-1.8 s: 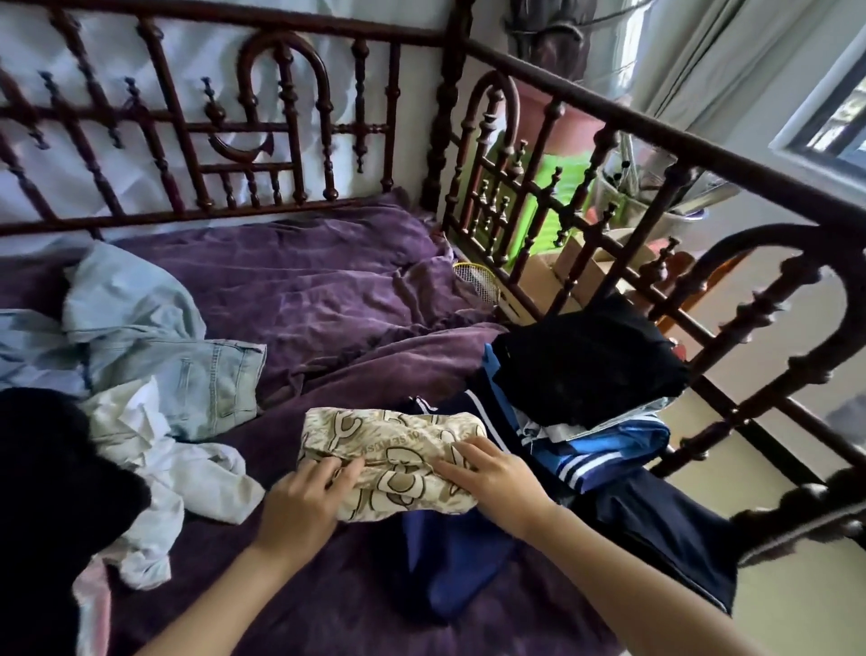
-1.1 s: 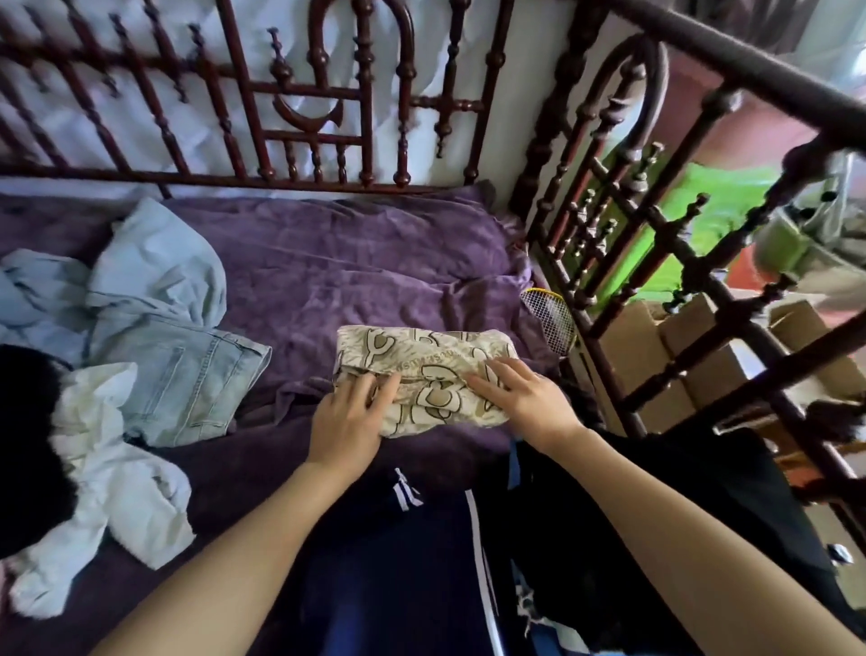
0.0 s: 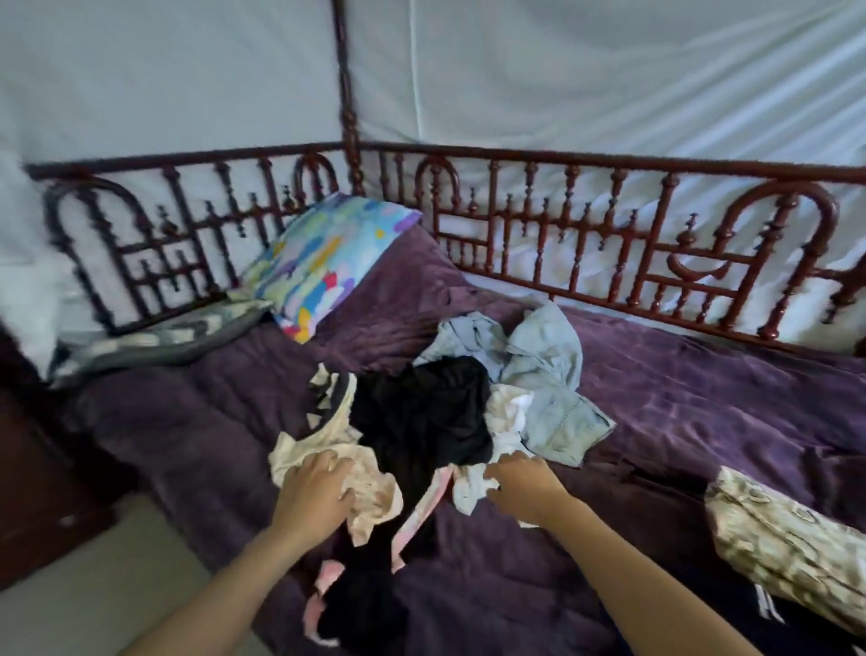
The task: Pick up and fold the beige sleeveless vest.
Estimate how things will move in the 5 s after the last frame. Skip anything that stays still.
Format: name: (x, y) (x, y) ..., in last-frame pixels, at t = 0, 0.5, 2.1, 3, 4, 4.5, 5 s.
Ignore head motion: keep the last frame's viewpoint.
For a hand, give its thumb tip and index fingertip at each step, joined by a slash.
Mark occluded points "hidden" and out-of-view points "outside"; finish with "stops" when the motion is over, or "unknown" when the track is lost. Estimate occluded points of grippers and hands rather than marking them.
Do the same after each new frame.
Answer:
beige sleeveless vest with dark trim: (338, 467) (338, 467) (341, 475) (322, 307) (253, 247) (223, 235) (205, 247)
left hand: (342, 540)/(343, 502) (134, 558)/(143, 513) (233, 358)/(246, 355) (296, 259)/(313, 237) (215, 213)/(203, 201) (138, 111)/(138, 107) (156, 122)/(166, 116)
right hand: (489, 480)/(484, 466) (296, 505)/(307, 501) (281, 435)/(286, 444) (286, 142)/(256, 120) (209, 54)/(180, 31) (253, 123)/(228, 111) (250, 179)/(261, 157)

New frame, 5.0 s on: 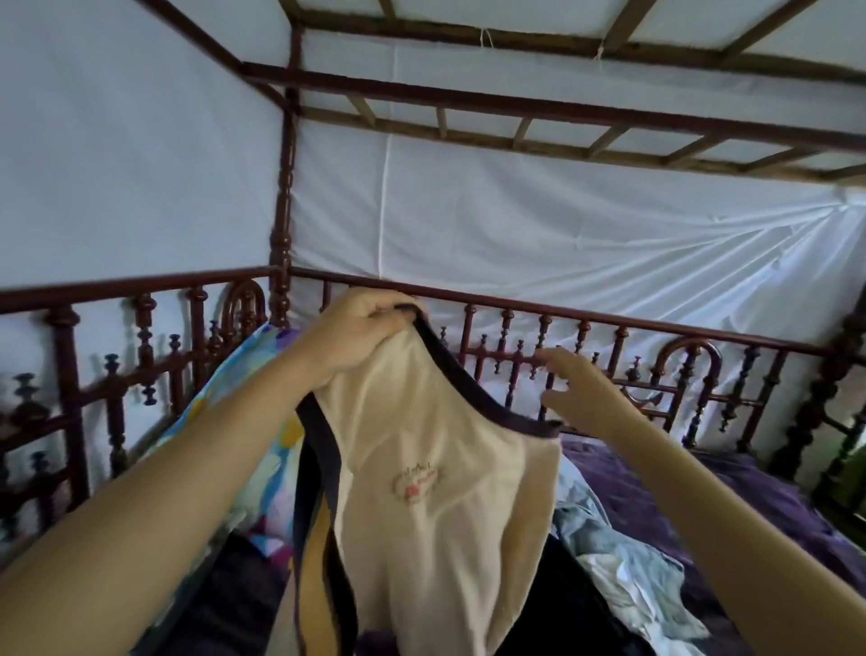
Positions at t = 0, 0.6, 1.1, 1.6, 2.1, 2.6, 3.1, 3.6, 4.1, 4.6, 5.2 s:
beige sleeveless vest with dark trim: (426, 500) (431, 529) (503, 488) (498, 574) outside (449, 625) outside outside outside outside outside
left hand: (411, 310)/(433, 303) (432, 577)/(380, 487) (478, 586)/(442, 525) (344, 444)/(340, 464) outside (328, 446)/(300, 447) outside outside outside outside outside
right hand: (543, 393)/(530, 357) (446, 337)/(439, 342) (542, 271)/(544, 276) (673, 384)/(671, 382) outside (538, 466)/(576, 459) outside outside outside outside outside

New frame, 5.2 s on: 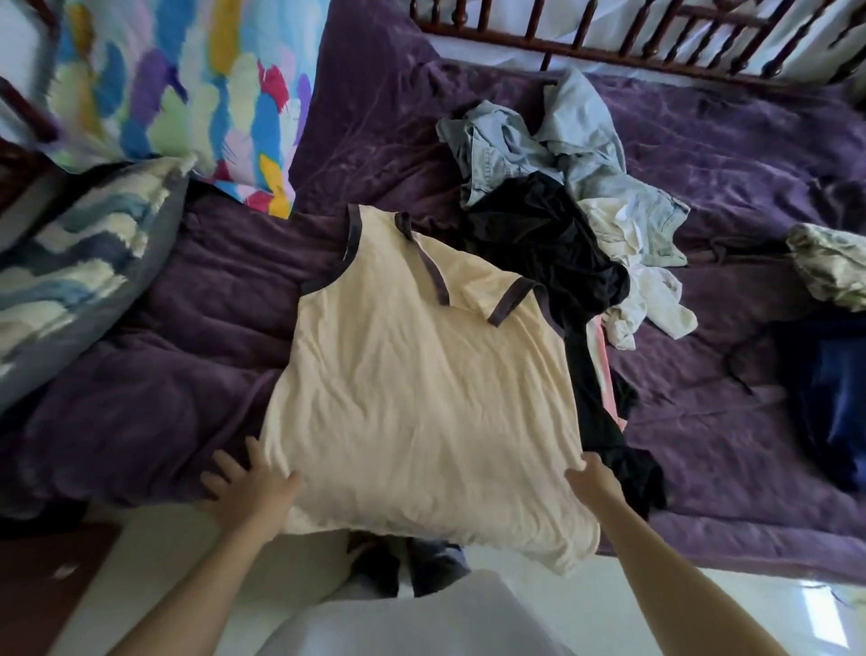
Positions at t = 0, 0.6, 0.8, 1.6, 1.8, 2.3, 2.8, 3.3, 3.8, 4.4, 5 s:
beige sleeveless vest with dark trim: (430, 406) (416, 409) (416, 409) (424, 361) (424, 362) (421, 408) (423, 407) (423, 406) (418, 462) (422, 438) (430, 388)
left hand: (298, 463)/(245, 438) (376, 354)/(352, 316) (382, 330)/(362, 298) (364, 219)/(338, 203) (363, 213)/(352, 211) (313, 318)/(331, 310) (355, 283)/(365, 263) (311, 268)/(312, 271) (320, 371)/(293, 397) (315, 298)/(292, 301) (324, 239)/(292, 241)
right hand: (570, 475)/(583, 459) (493, 360)/(489, 348) (477, 334)/(468, 326) (501, 239)/(520, 208) (515, 231)/(517, 225) (535, 384)/(534, 364) (508, 289)/(502, 271) (546, 308)/(552, 321) (539, 447)/(552, 443) (561, 347)/(562, 342) (590, 294)/(599, 294)

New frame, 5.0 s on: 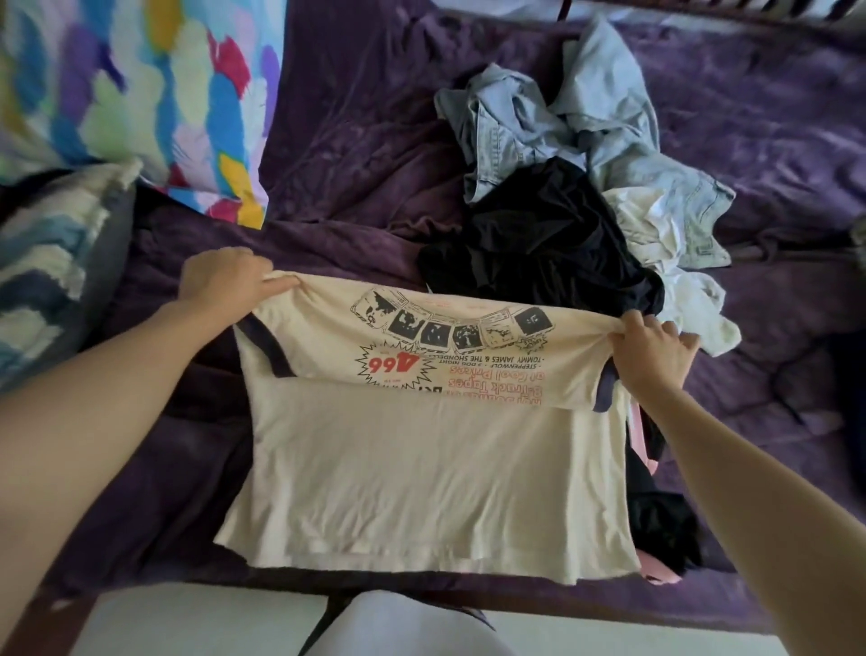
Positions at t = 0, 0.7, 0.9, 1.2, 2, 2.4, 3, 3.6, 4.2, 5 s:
beige sleeveless vest with dark trim: (433, 426) (449, 468) (441, 469) (437, 469) (463, 463) (455, 458) (371, 446) (376, 455) (374, 449) (589, 412)
left hand: (295, 273)/(258, 276) (251, 548)/(266, 496) (232, 616)/(257, 545) (273, 477)/(255, 488) (308, 404)/(297, 407) (242, 390)/(240, 387) (328, 505)/(329, 509) (278, 460)/(283, 446) (332, 569)/(351, 484) (641, 482)/(643, 473)
right hand: (625, 329)/(634, 326) (661, 504)/(643, 483) (625, 498)/(632, 483) (591, 468)/(620, 462) (621, 475)/(634, 472) (642, 486)/(655, 489) (331, 492)/(338, 435) (397, 573)/(384, 512) (413, 577)/(386, 480) (733, 580)/(752, 548)

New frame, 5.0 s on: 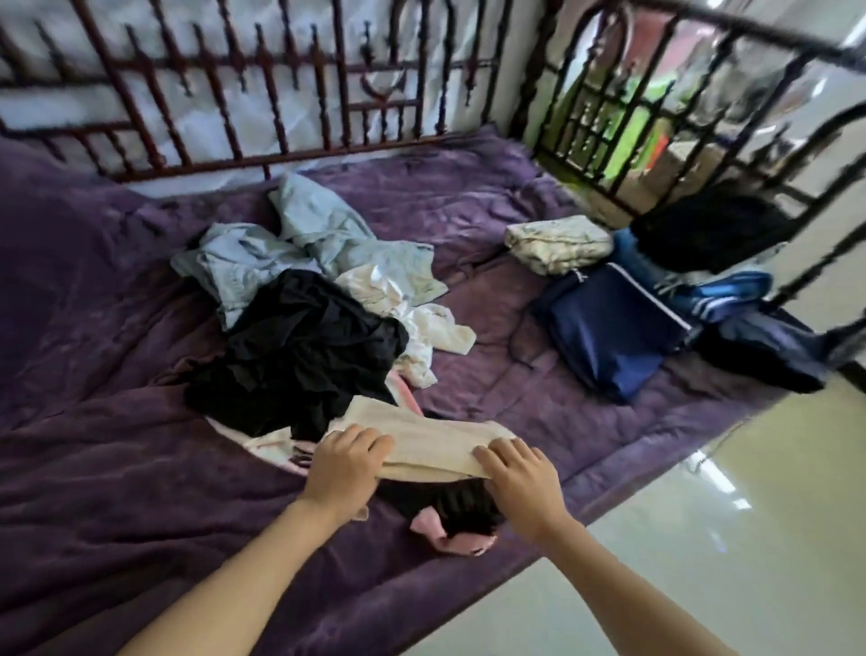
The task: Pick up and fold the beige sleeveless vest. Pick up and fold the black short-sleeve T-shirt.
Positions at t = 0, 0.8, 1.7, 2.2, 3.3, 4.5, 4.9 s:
beige sleeveless vest with dark trim: (422, 444) (540, 367) (554, 244) stops
black short-sleeve T-shirt: (314, 341) (314, 341) (314, 341) (314, 341) (314, 341) (412, 319) (365, 320)
left hand: (369, 463)/(382, 457) (552, 356)/(563, 343) (568, 300)/(545, 294) (474, 374)/(444, 371) (287, 425)/(280, 426) (370, 369)/(378, 372) (164, 328)/(190, 313)
right hand: (486, 496)/(478, 464) (648, 340)/(631, 337) (604, 246)/(587, 229) (519, 296)/(494, 287) (366, 360)/(354, 331) (501, 210)/(499, 195) (506, 223)/(503, 203)

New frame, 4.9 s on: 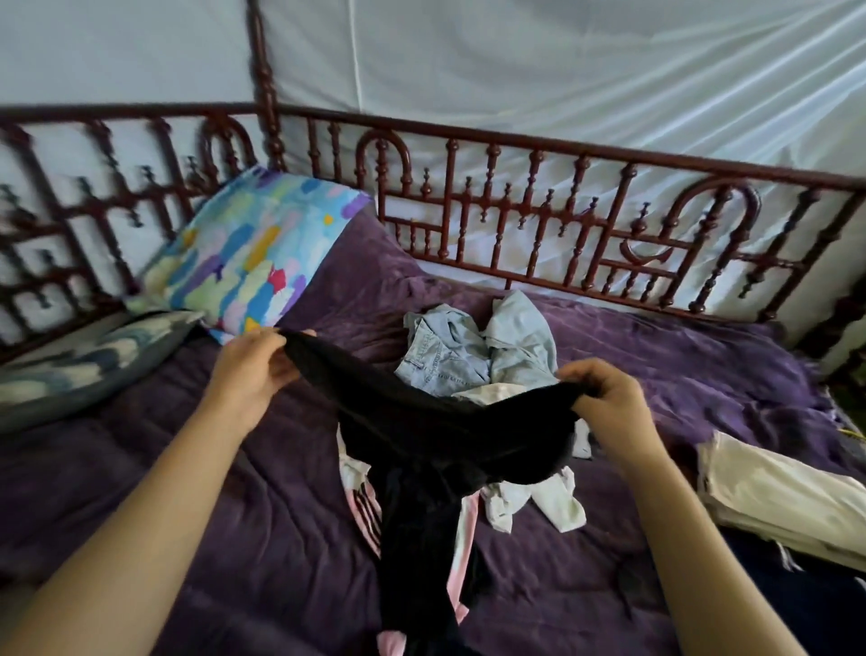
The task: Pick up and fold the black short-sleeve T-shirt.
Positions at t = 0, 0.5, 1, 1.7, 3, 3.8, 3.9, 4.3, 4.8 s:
black short-sleeve T-shirt: (447, 419) (370, 561) (370, 561) (387, 547) (362, 584) (397, 432) (390, 378) (335, 259) (333, 442)
left hand: (284, 336)/(294, 334) (171, 551)/(179, 564) (303, 458)/(307, 459) (383, 472)/(405, 438) (345, 486)/(351, 454) (347, 368)/(351, 363) (334, 293)/(341, 286) (253, 142)/(260, 129) (211, 427)/(216, 418)
right hand: (571, 402)/(556, 379) (431, 592)/(434, 569) (417, 513)/(431, 505) (441, 506)/(460, 481) (418, 527)/(445, 507) (474, 358)/(474, 362) (479, 297)/(481, 296) (447, 167)/(448, 159) (374, 486)/(367, 468)

